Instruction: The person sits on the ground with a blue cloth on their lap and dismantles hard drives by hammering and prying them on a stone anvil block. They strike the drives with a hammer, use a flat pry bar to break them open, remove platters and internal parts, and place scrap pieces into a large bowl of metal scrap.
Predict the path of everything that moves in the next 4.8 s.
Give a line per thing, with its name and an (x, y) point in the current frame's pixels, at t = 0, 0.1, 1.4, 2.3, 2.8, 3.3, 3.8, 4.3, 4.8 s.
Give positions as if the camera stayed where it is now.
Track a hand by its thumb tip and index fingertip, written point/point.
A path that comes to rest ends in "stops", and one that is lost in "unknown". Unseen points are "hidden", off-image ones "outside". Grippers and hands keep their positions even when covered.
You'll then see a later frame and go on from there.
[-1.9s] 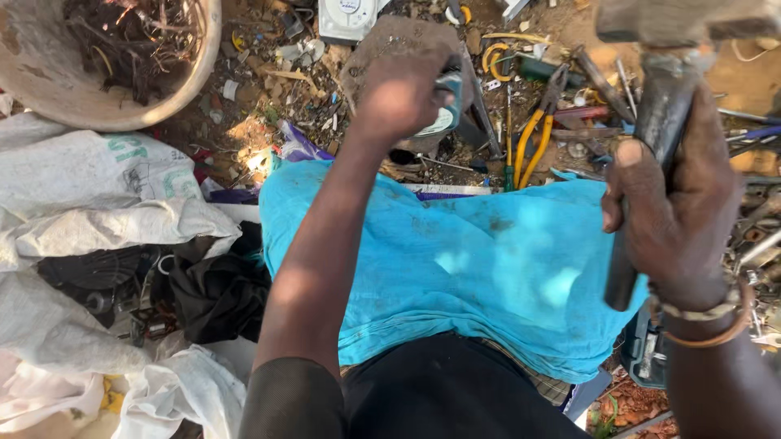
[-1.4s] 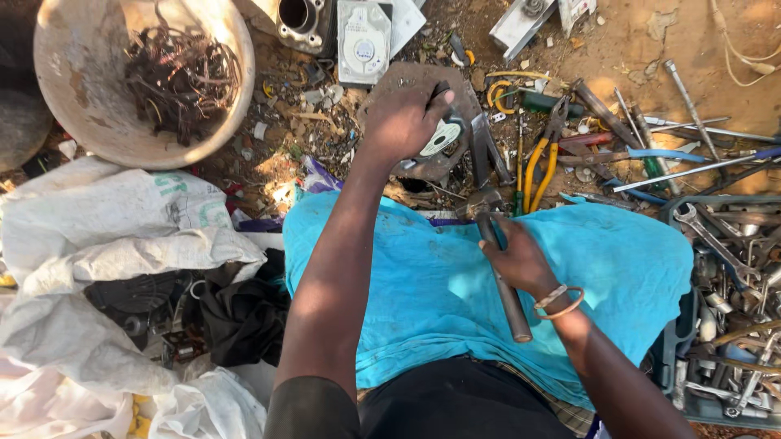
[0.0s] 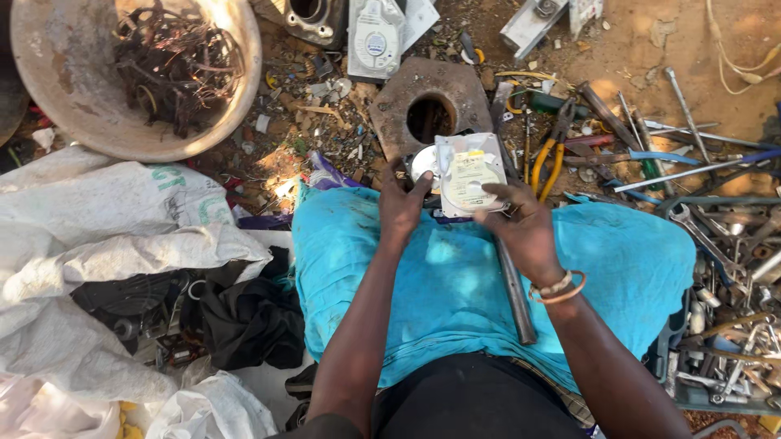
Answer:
ball-peen hammer with metal handle: (510, 274) (510, 274) (510, 274) (510, 274) (509, 243) (490, 213) (506, 186) (507, 200) (522, 200)
black hard drive body with platter: (439, 177) (438, 174) (465, 173) (424, 112) (407, 125) (406, 139) (443, 123) (397, 144) (422, 140)
silver hard drive cover plate: (470, 174) (469, 173) (510, 158) (443, 119) (420, 114) (424, 119) (466, 119) (454, 125) (452, 133)
left hand: (429, 176)/(401, 162) (433, 173)/(406, 161) (474, 179)/(443, 164) (429, 81)/(410, 49) (400, 109)/(378, 78) (435, 172)/(362, 110) (465, 168)/(429, 106) (439, 175)/(350, 116) (428, 139)/(365, 110)
right hand: (478, 216)/(486, 188) (472, 225)/(478, 190) (512, 183)/(507, 158) (501, 158)/(511, 176) (490, 227)/(489, 229) (484, 257)/(513, 195) (506, 247)/(541, 184) (510, 273)/(543, 209) (521, 265)/(556, 202)

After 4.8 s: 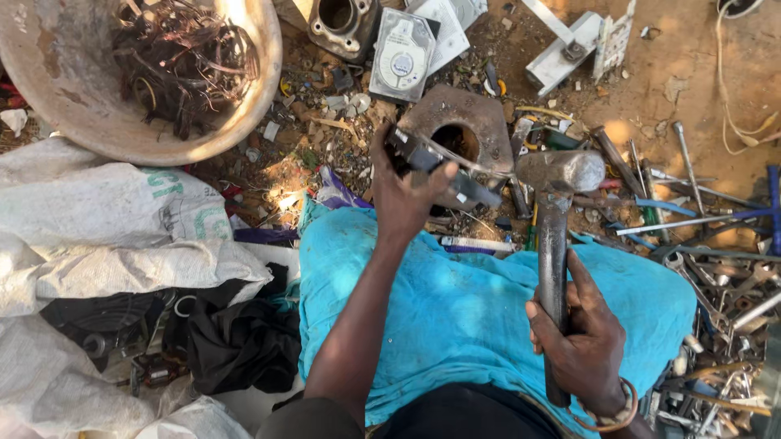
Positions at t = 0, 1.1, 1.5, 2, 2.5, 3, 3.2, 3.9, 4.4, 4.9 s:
ball-peen hammer with metal handle: (554, 254) (498, 239) (476, 212) (484, 196) (495, 198) (565, 223) (527, 289) (514, 277) (514, 263) (506, 306)
black hard drive body with platter: (439, 168) (410, 149) (417, 142) (420, 146) (423, 153) (395, 156) (399, 154) (426, 167) (178, 411) (406, 321)
silver hard drive cover plate: (470, 165) (438, 144) (444, 148) (459, 125) (462, 154) (449, 69) (449, 69) (450, 94) (126, 307) (162, 322)
left hand: (449, 170)/(382, 129) (379, 118)/(363, 109) (375, 116)/(383, 113) (385, 115)/(390, 125) (379, 124)/(390, 131) (347, 129)/(368, 124) (365, 104)/(383, 119) (433, 84)/(423, 88) (80, 374)/(93, 357) (343, 217)/(375, 215)
right hand: (532, 308)/(572, 249) (488, 292)/(517, 238) (475, 262)/(496, 208) (488, 240)/(500, 202) (484, 247)/(492, 218) (548, 273)/(545, 250) (523, 299)/(508, 280) (504, 280)/(495, 270) (505, 266)/(499, 258) (465, 364)/(458, 255)

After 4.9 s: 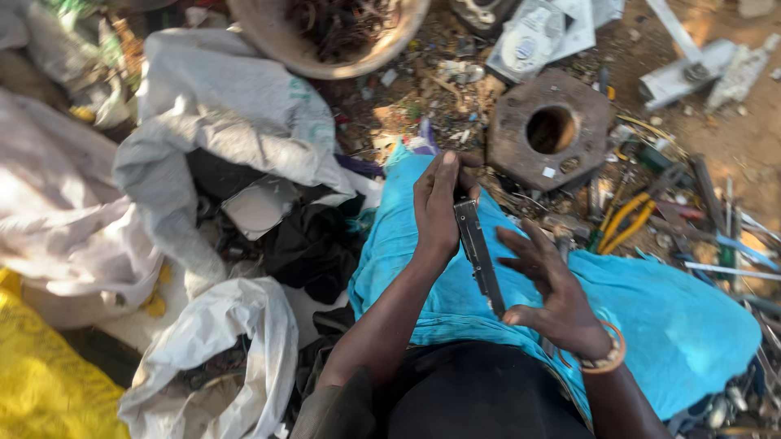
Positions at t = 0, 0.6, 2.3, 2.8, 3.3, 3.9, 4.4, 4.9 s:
black hard drive body with platter: (478, 254) (551, 214) (555, 134) (555, 134) (555, 134) (555, 134) (557, 135) (553, 142)
flat steel chisel bar: (615, 151) (615, 151) (615, 151) (615, 151) (615, 151) (571, 172) (587, 180) (600, 167)
left hand: (447, 156)/(471, 166) (344, 237)/(321, 212) unknown
right hand: (512, 321)/(531, 229) (569, 226)/(563, 204) unknown

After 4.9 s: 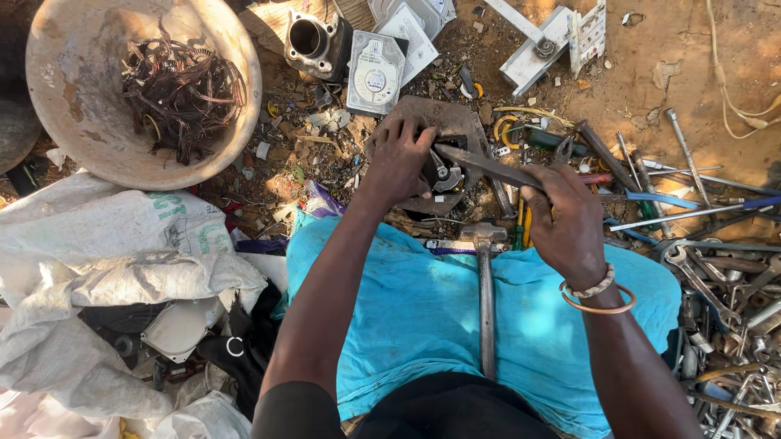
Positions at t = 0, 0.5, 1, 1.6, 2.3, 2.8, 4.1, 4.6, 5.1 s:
ball-peen hammer with metal handle: (486, 296) (486, 296) (486, 296) (486, 296) (486, 296) (486, 296) (486, 296) (486, 296) (498, 273)
black hard drive body with platter: (433, 161) (438, 147) (435, 143) (434, 130) (435, 132) (434, 140) stops
flat steel chisel bar: (488, 167) (484, 159) (475, 147) (460, 129) (486, 100) (478, 109) (479, 117) (475, 114) (474, 109)
left hand: (423, 192)/(431, 129) (445, 163)/(438, 136) (434, 161)/(439, 130) (471, 159)/(445, 109) (477, 134)/(461, 110) (467, 144)/(463, 121) (470, 144)/(469, 90) (463, 138)/(475, 117) (462, 134)/(474, 108)
right hand: (527, 191)/(528, 170) (535, 193)/(511, 160) (524, 173)/(497, 144) (493, 143)/(469, 121) (486, 230)/(503, 223) (475, 168)/(530, 119) (485, 136)/(482, 111) (483, 183)/(520, 153) (476, 244)/(489, 226)

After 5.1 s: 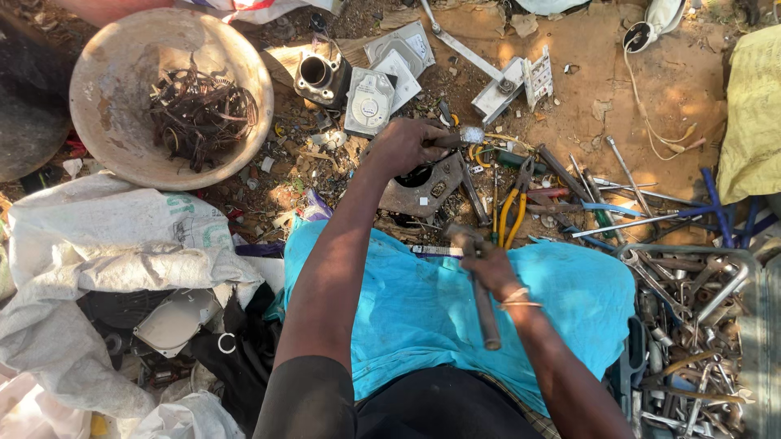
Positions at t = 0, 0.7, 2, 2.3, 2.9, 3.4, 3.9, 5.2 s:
ball-peen hammer with metal handle: (478, 283) (513, 200) (638, 203) (613, 184) (692, 254) (700, 271) (677, 252) (632, 193)
flat steel chisel bar: (451, 139) (455, 133) (462, 146) (459, 156) (458, 150) (457, 144) (461, 143) (442, 154)
left hand: (442, 156)/(451, 136) (440, 151)/(445, 135) (453, 164)/(450, 116) (449, 172)/(452, 126) (448, 169)/(450, 119) (446, 164)/(448, 120) (441, 162)/(445, 117) (439, 173)/(440, 154)
right hand: (457, 259)/(469, 244) (519, 182)/(517, 149) (660, 172)/(620, 170) (609, 190)/(597, 204) (705, 207)/(681, 214) (717, 220)/(690, 231) (688, 199)/(656, 215) (651, 194)/(617, 199)

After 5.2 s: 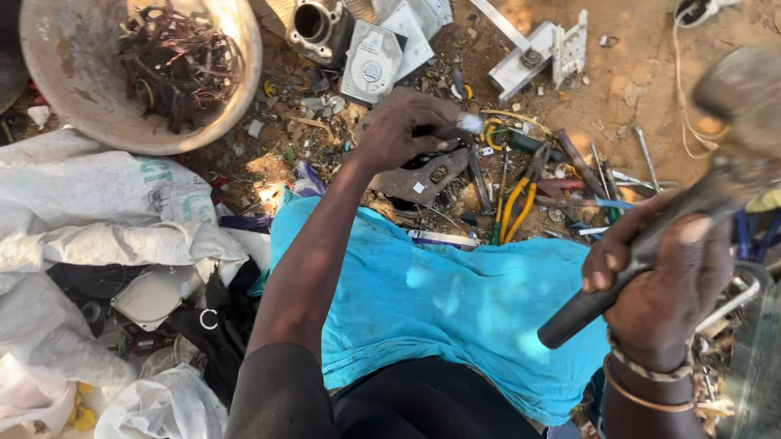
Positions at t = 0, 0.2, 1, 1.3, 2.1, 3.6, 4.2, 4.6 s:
ball-peen hammer with metal handle: (671, 219) (561, 191) (584, 209) (687, 217) (682, 270) (763, 281) (665, 253) (605, 236)
flat steel chisel bar: (451, 128) (456, 130) (477, 133) (474, 130) (470, 129) (469, 144) (472, 150) (466, 159)
left hand: (445, 149)/(449, 127) (446, 148)/(449, 122) (453, 147)/(456, 122) (450, 147)/(461, 91) (443, 147)/(454, 101) (440, 154)/(450, 124) (439, 157)/(451, 129) (441, 154)/(457, 132)
right hand: (691, 219)/(648, 215) (544, 195)/(538, 199) (606, 206)/(584, 213) (746, 213)/(713, 206) (690, 250)/(672, 245) outside/(759, 288) (759, 303)/(752, 287) (567, 246)/(565, 242)

